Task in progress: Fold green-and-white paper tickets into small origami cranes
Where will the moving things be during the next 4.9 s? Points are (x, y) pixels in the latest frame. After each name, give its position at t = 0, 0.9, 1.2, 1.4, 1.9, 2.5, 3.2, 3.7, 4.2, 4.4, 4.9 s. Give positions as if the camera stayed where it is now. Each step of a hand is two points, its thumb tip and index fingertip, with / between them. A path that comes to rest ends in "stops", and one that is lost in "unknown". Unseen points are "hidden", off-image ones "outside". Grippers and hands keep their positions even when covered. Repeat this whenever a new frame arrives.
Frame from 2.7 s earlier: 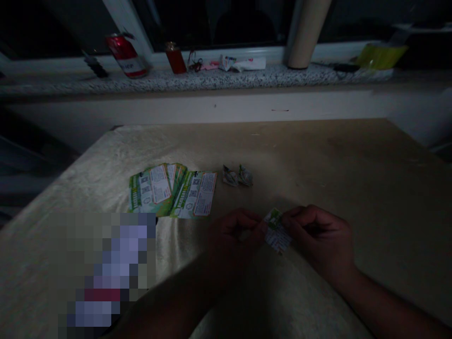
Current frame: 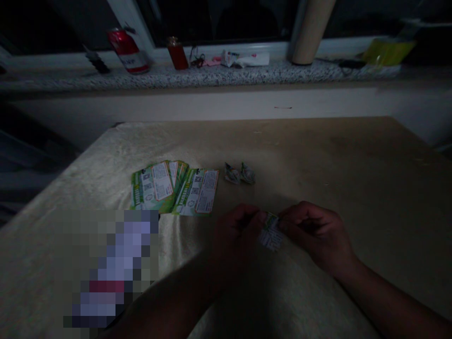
partly folded green-and-white paper ticket: (270, 232) (268, 227) (270, 213) (275, 211) (275, 218) (275, 224) (276, 226) (272, 223) (268, 223) stops
left hand: (264, 214)/(265, 220) (264, 211)/(261, 215) (270, 218)/(263, 203) (265, 222)/(264, 213) (268, 230)/(271, 227) (265, 223)/(262, 229) (264, 223)/(260, 231) (265, 219)/(258, 216) (262, 220)/(266, 213) (263, 220)/(267, 213) (260, 220)/(264, 217)
right hand: (279, 225)/(284, 228) (278, 221)/(278, 231) (283, 217)/(282, 223) (283, 220)/(285, 213) (287, 228)/(290, 227) (288, 223)/(292, 230) (284, 220)/(292, 231) (277, 216)/(284, 224) (271, 220)/(276, 221) (269, 221)/(273, 222) (268, 219)/(271, 220)

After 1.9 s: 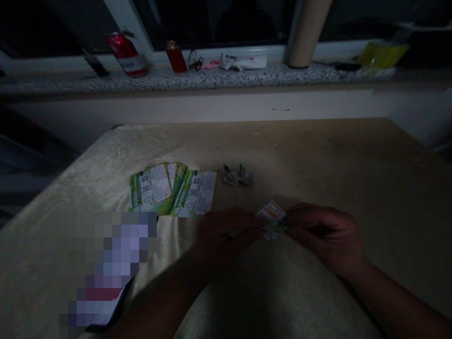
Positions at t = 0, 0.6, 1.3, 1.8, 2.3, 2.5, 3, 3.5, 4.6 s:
partly folded green-and-white paper ticket: (273, 219) (273, 225) (274, 228) (270, 224) (266, 225) (266, 225) (265, 228) stops
left hand: (265, 232)/(268, 229) (263, 224)/(260, 230) (262, 225)/(258, 232) (263, 221)/(256, 217) (260, 221)/(265, 214) (261, 222)/(266, 215) (258, 221)/(262, 219) (259, 222)/(262, 216) (262, 220)/(248, 226)
right hand: (284, 230)/(287, 229) (285, 224)/(290, 231) (281, 221)/(290, 232) (275, 217)/(282, 225) (270, 221)/(274, 222) (268, 222)/(272, 223) (266, 220)/(270, 222) (275, 221)/(280, 225) (266, 223)/(260, 218)

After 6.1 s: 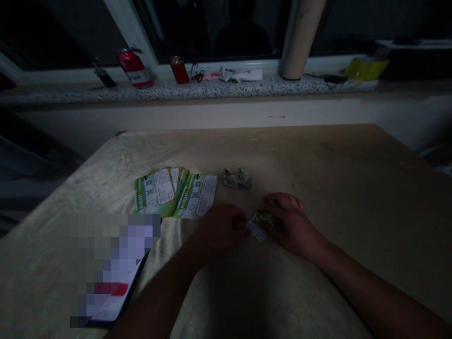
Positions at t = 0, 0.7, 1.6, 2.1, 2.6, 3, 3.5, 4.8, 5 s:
partly folded green-and-white paper ticket: (258, 226) (264, 216) (271, 222) (268, 227) (264, 231) (265, 224) (264, 219) (269, 212) (268, 213)
left hand: (247, 229)/(245, 226) (253, 219)/(254, 221) (256, 220)/(256, 222) (257, 217)/(255, 222) (263, 220)/(263, 222) (255, 227)/(259, 214) (252, 223)/(256, 218) (260, 218)/(257, 222) (260, 218)/(257, 224)
right hand: (266, 222)/(258, 213) (272, 217)/(273, 208) (275, 217)/(277, 218) (281, 217)/(275, 221) (273, 228)/(266, 225) (274, 219)/(272, 210) (277, 230)/(276, 221) (278, 218)/(283, 223) (277, 216)/(284, 226)

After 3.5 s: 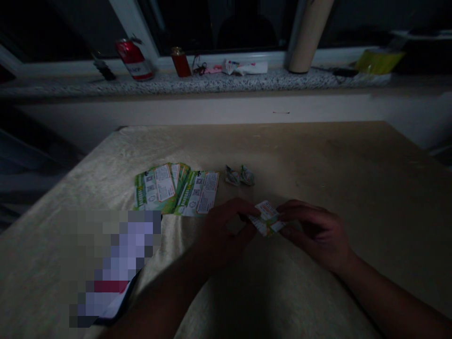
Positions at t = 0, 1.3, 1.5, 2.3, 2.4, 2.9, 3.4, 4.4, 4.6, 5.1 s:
partly folded green-and-white paper ticket: (267, 218) (272, 211) (272, 212) (270, 220) (269, 225) (275, 223) (280, 218) (272, 218) (275, 221) (282, 222)
left hand: (254, 223)/(259, 217) (263, 217)/(260, 221) (263, 217)/(260, 224) (268, 219)/(263, 215) (269, 219)/(267, 222) (264, 218)/(267, 225) (277, 229)/(277, 229) (277, 230)/(276, 234) (278, 233)/(278, 237) (279, 234)/(271, 241)
right hand: (281, 230)/(280, 221) (282, 218)/(288, 223) (281, 216)/(289, 227) (278, 222)/(287, 233) (275, 225)/(285, 236) (266, 233)/(267, 238) (274, 232)/(277, 239) (286, 224)/(287, 256) (279, 230)/(286, 253) (278, 230)/(285, 251)

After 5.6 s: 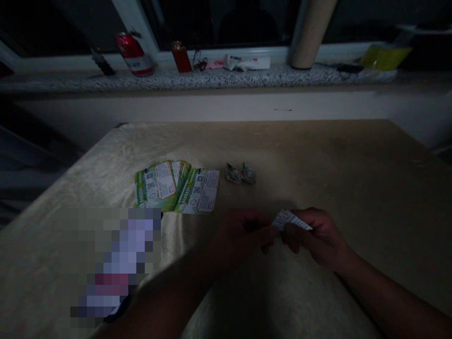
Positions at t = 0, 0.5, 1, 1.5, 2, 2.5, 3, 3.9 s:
partly folded green-and-white paper ticket: (289, 220) (290, 218) (293, 213) (291, 216) (280, 222) (273, 239) (270, 238) (271, 236)
left hand: (282, 233)/(274, 239) (276, 227)/(270, 234) (269, 217)/(268, 235) (275, 228)/(271, 243) (279, 227)/(279, 245) (280, 223)/(270, 238) (279, 220)/(267, 237) (275, 219)/(264, 234)
right hand: (283, 226)/(289, 248) (286, 223)/(288, 242) (292, 216)/(295, 239) (289, 221)/(291, 243) (285, 232)/(288, 257) (276, 250)/(289, 272) (277, 244)/(288, 267) (277, 244)/(288, 264)

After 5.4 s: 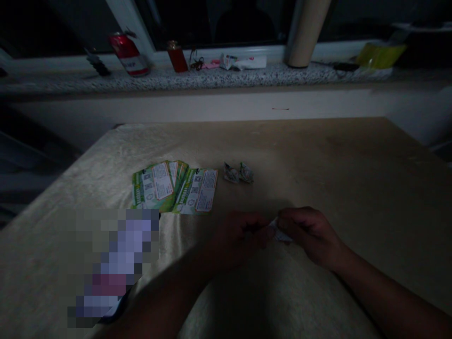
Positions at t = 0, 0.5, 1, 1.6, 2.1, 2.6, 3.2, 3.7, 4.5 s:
partly folded green-and-white paper ticket: (280, 232) (279, 235) (277, 233) (282, 239) (272, 217) (267, 215) (270, 218) stops
left hand: (275, 232)/(265, 247) (277, 239)/(268, 254) (279, 234)/(271, 254) (284, 235)/(278, 254) (266, 209)/(266, 234) (272, 222)/(272, 230) (280, 233)/(276, 239) (277, 234)/(273, 243) (269, 231)/(262, 242)
right hand: (276, 222)/(282, 243) (277, 222)/(284, 245) (273, 222)/(279, 244) (275, 223)/(276, 251) (273, 227)/(271, 213) (271, 222)/(271, 221) (273, 224)/(268, 219) (275, 226)/(277, 228) (278, 223)/(270, 218)

